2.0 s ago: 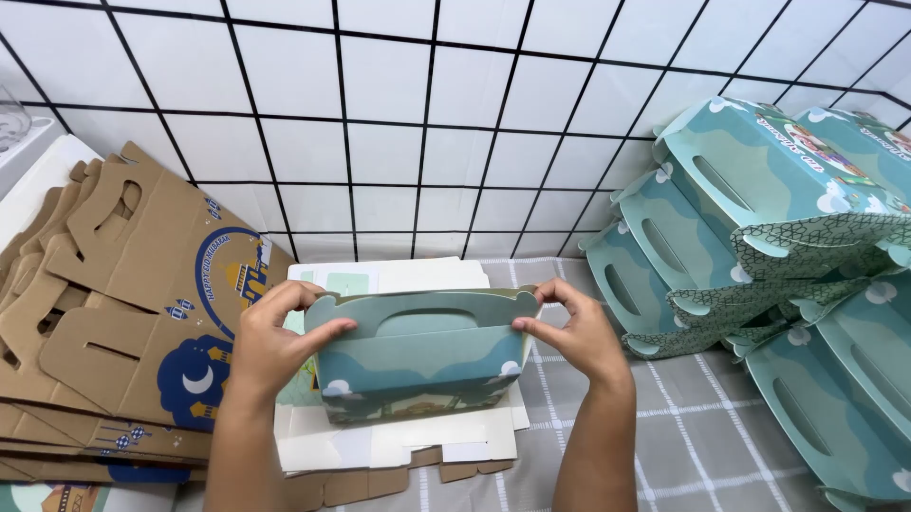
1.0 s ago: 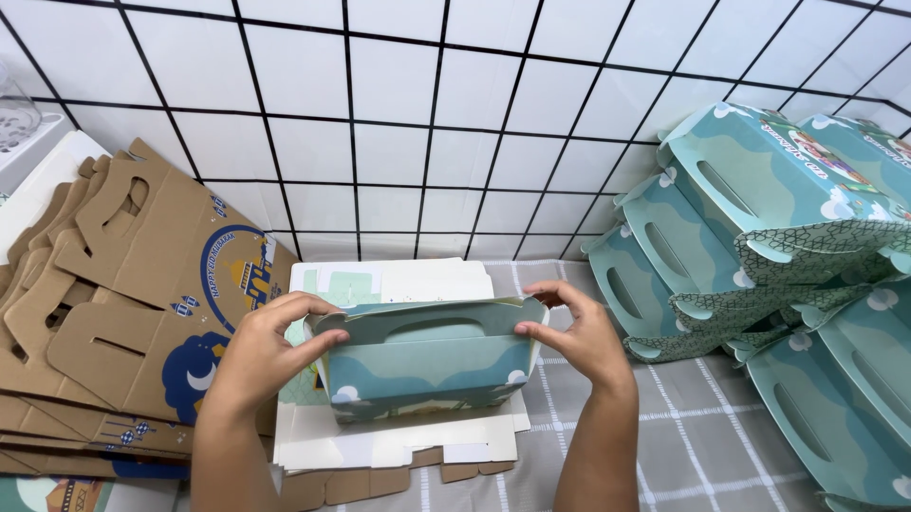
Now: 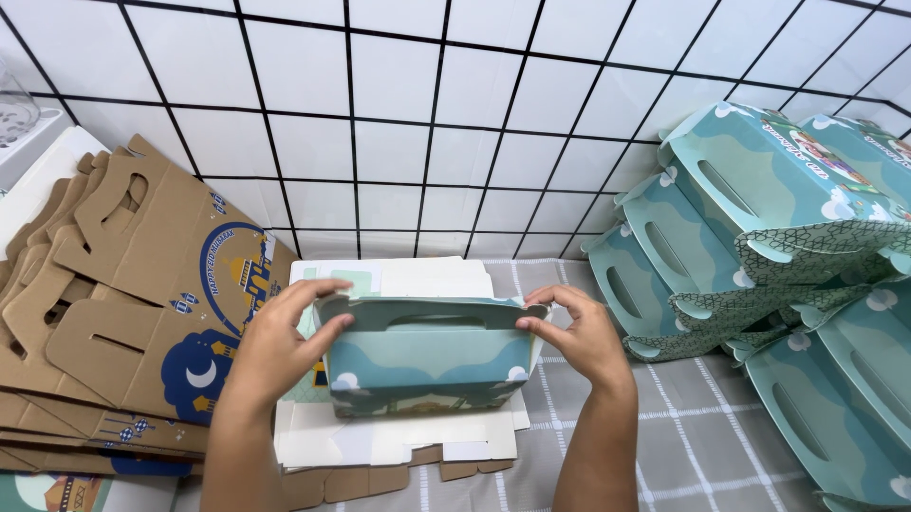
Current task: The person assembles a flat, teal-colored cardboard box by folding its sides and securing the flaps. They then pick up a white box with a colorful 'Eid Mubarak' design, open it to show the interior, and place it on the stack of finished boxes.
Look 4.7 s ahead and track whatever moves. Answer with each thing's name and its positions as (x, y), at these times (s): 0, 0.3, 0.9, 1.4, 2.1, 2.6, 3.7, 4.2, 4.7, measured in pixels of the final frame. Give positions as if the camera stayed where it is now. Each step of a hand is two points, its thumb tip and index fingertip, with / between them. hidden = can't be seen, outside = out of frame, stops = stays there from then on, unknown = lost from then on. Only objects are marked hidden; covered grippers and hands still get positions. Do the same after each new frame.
teal cardboard gable box with handle: (428, 356) (424, 340) (422, 331) stops
left hand: (347, 318)/(349, 289) (378, 315)/(373, 289) (448, 381)/(448, 293) (447, 375)/(437, 303) (449, 376)/(433, 305) (450, 376)/(443, 301) (449, 376)/(428, 308) (457, 377)/(431, 302) (462, 370)/(426, 301)

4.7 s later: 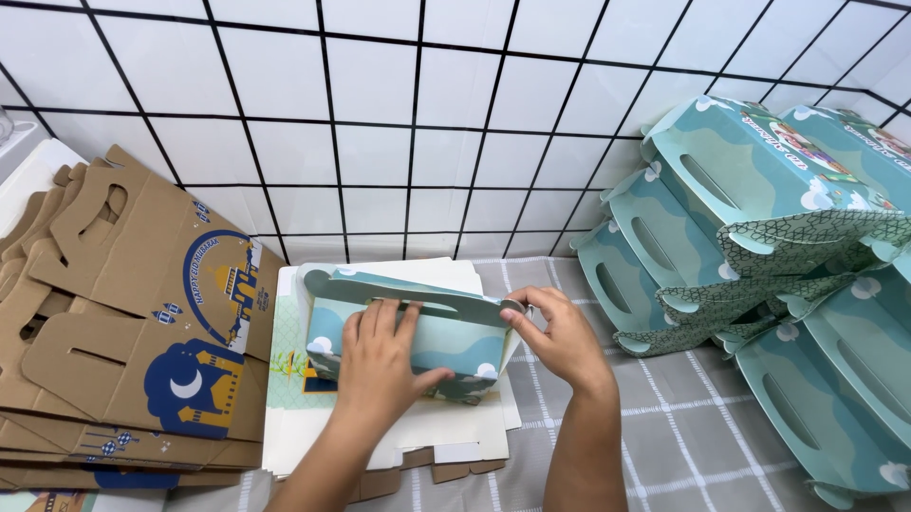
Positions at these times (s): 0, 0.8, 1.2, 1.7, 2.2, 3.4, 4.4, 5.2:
teal cardboard gable box with handle: (408, 334) (417, 335) (419, 340) (420, 338) (449, 348) (473, 355) (474, 355) (491, 353)
left hand: (451, 372)/(413, 305) (460, 367)/(425, 297) (465, 370)/(445, 306) (467, 366)/(447, 307) (487, 389)/(473, 328) (409, 337)/(403, 339) (399, 332)/(408, 322) (421, 345)/(424, 317)
right hand: (506, 311)/(505, 308) (514, 305)/(513, 298) (513, 305)/(507, 300) (490, 308)/(488, 293) (453, 316)/(446, 313) (482, 323)/(477, 324) (480, 317)/(481, 318) (435, 343)/(434, 325)

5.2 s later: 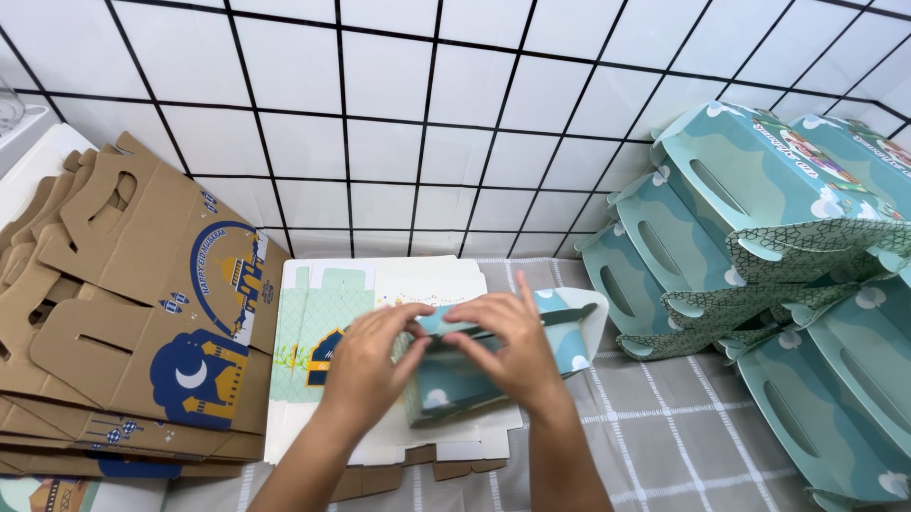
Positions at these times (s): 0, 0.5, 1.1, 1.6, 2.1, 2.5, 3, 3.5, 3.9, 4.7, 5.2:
teal cardboard gable box with handle: (498, 351) (503, 352) (487, 347) (480, 344) (480, 344) (480, 345) (479, 342) (480, 342) (483, 340) (471, 337) (460, 371)
left hand: (428, 342)/(432, 314) (423, 366)/(423, 350) (446, 363)/(448, 360) (444, 353)/(448, 352) (447, 355)/(449, 353) (448, 352)/(449, 355) (446, 348)/(449, 349) (453, 348)/(453, 346) (452, 354)/(446, 340) (398, 313)/(402, 306) (379, 336)/(357, 310)
right hand: (443, 340)/(442, 322) (437, 348)/(442, 349) (472, 347)/(470, 352) (468, 341)/(468, 346) (463, 348)/(464, 348) (459, 350)/(460, 351) (458, 355)/(458, 354) (464, 358)/(462, 327) (457, 370)/(458, 352) (451, 347)/(447, 321) (522, 322)/(522, 298)

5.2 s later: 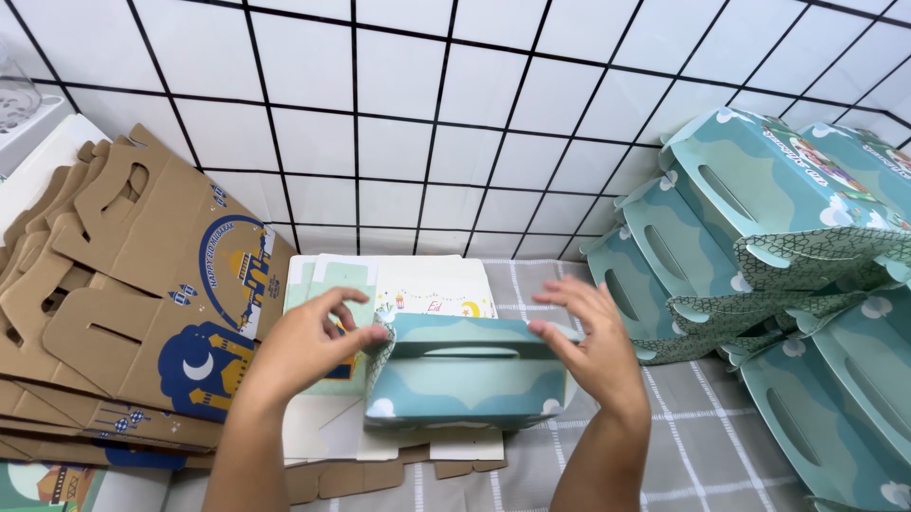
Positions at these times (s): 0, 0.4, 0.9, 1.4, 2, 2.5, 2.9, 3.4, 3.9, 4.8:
teal cardboard gable box with handle: (467, 370) (471, 375) (442, 304) (389, 285) (393, 285) (394, 285) (399, 286) stops
left hand: (387, 333)/(364, 307) (349, 294)/(359, 294) (353, 281)/(340, 268) (396, 316)/(388, 265) (426, 330)/(427, 312) (428, 325)/(425, 308) (420, 320)/(426, 313) (424, 321)/(427, 319) (420, 319)/(426, 305) (423, 332)/(427, 306)
right hand: (530, 322)/(530, 299) (542, 376)/(536, 362) (539, 285)/(530, 279) (458, 313)/(438, 304) (433, 347)/(429, 340) (436, 339)/(430, 341) (432, 347)/(426, 344) (433, 351)/(428, 345) (436, 337)/(437, 335) (436, 341)/(436, 334)

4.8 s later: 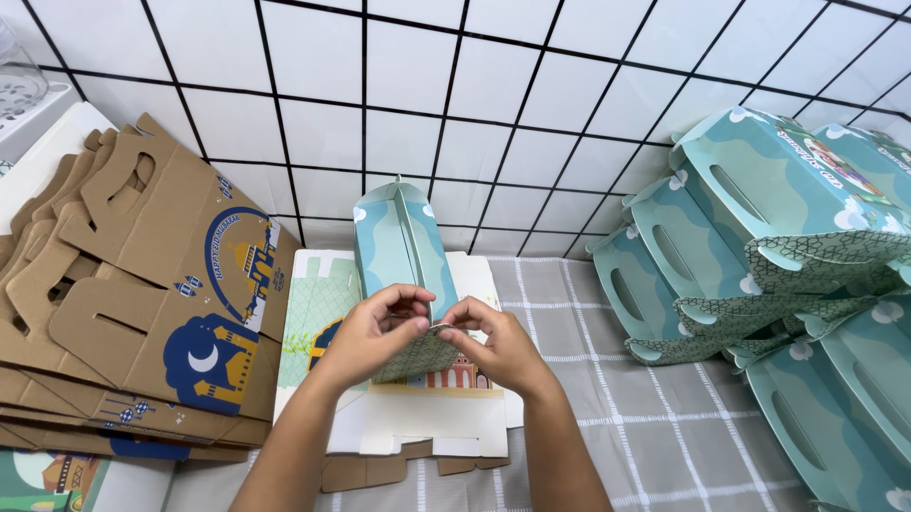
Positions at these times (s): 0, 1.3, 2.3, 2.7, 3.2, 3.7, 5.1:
left hand: (428, 328)/(432, 301) (432, 322)/(437, 321) (429, 312)/(437, 307) (424, 303)/(437, 309) (414, 306)/(428, 320) (428, 318)/(423, 298) (438, 312)/(435, 296)
right hand: (441, 337)/(441, 329) (442, 339)/(442, 336) (441, 320)/(440, 324) (444, 318)/(441, 321) (443, 310)/(441, 315) (445, 302)/(448, 297) (456, 312)/(471, 264)

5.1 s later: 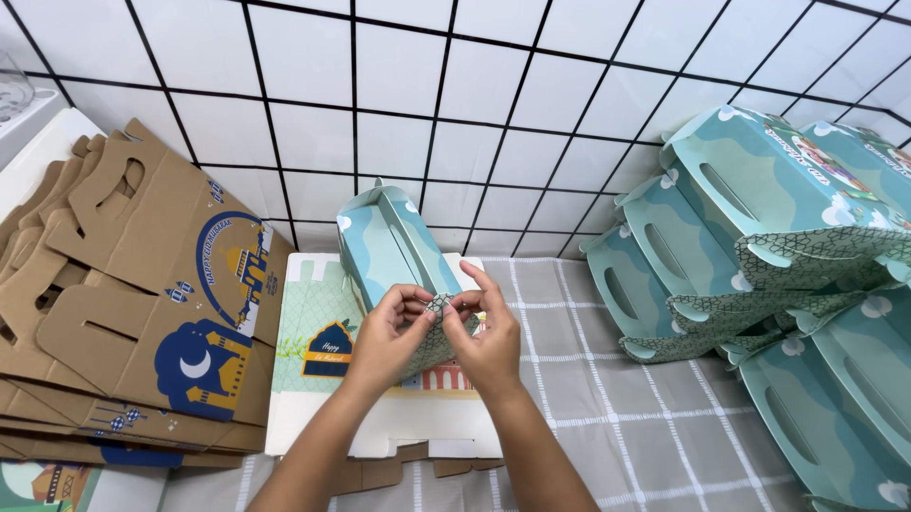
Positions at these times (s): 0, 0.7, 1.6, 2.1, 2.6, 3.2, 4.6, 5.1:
teal cardboard gable box with handle: (403, 279) (402, 279) (414, 277) (419, 280) (419, 280) (417, 280) (547, 327) (551, 333)
left hand: (431, 313)/(429, 298) (433, 317)/(430, 295) (427, 313)/(427, 289) (429, 313)/(427, 288) (429, 315)/(423, 293) (426, 317)/(420, 300) (410, 328)/(387, 300) (414, 323)/(382, 297)
right hand: (449, 313)/(463, 266) (472, 291)/(467, 272) (441, 311)/(441, 291) (441, 307)/(438, 286) (442, 309)/(437, 283) (440, 314)/(434, 307) (558, 283)/(559, 265) (566, 298)/(559, 296)

